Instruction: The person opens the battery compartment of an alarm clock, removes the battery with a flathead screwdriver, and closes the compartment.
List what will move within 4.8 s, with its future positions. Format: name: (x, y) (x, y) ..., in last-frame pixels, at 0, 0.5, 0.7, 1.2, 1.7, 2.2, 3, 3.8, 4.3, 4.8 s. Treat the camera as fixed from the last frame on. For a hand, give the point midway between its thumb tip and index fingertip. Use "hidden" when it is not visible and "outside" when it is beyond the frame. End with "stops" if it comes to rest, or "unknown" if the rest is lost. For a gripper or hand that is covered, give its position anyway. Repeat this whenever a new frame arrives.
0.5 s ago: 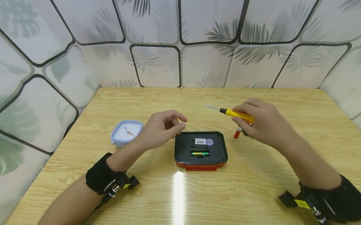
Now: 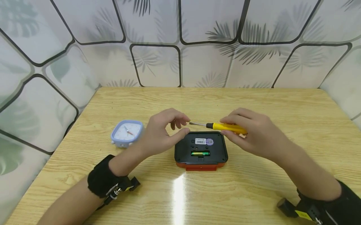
yellow-handled flathead screwdriver: (219, 126) (215, 140) (211, 147) (197, 140) (193, 136) (192, 137) (176, 138) (171, 145) (174, 141) (184, 140)
left hand: (189, 126) (200, 143) (205, 150) (201, 142) (200, 136) (197, 138) (179, 141) (170, 151) (178, 145) (189, 145)
right hand: (221, 129) (215, 142) (210, 148) (209, 143) (215, 154) (217, 158) stops

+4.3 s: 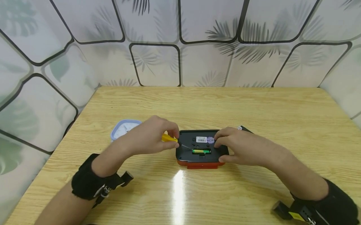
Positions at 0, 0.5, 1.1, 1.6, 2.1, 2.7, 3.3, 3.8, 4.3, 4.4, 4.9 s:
yellow-handled flathead screwdriver: (174, 140) (184, 139) (191, 139) (190, 129) (184, 126) (187, 128) (185, 130) (183, 129) (184, 129) (184, 129) (187, 130)
left hand: (178, 144) (189, 144) (195, 143) (195, 133) (187, 122) (191, 131) (191, 133) (190, 130) (189, 129) (190, 129) (192, 131)

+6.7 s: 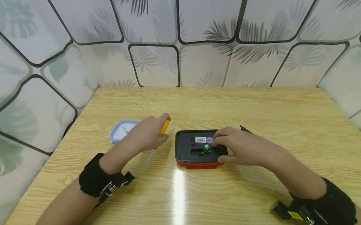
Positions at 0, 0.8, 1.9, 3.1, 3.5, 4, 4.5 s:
yellow-handled flathead screwdriver: (160, 137) (159, 153) (148, 170) stops
green and yellow battery: (207, 149) (207, 149) (205, 150) (245, 113) (250, 117) (250, 121) (250, 121)
left hand: (169, 129) (171, 147) (189, 158) stops
right hand: (217, 154) (216, 154) (204, 150) (245, 112) (249, 115) (250, 119) (253, 120)

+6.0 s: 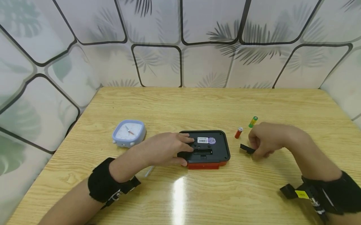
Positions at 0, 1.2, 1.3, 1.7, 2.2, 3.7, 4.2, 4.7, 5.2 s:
black battery cover: (248, 149) (206, 150) (205, 150) (202, 146) (202, 147) (202, 151) stops
right hand: (255, 154) (213, 158) (212, 155) (209, 146) (210, 147) (210, 156) (212, 156) (211, 160) (205, 150)

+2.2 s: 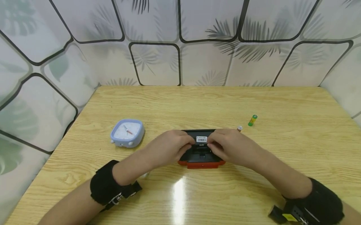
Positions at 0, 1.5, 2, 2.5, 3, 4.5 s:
red square alarm clock: (202, 149) (202, 149) (202, 149) (202, 148) (202, 149) (195, 127)
black battery cover: (201, 146) (201, 151) (202, 151) (202, 151) (202, 151) (205, 139)
left hand: (193, 146) (190, 160) (190, 161) (189, 156) (186, 146) (201, 135)
right hand: (209, 146) (209, 156) (211, 156) (210, 159) (204, 150) (205, 134)

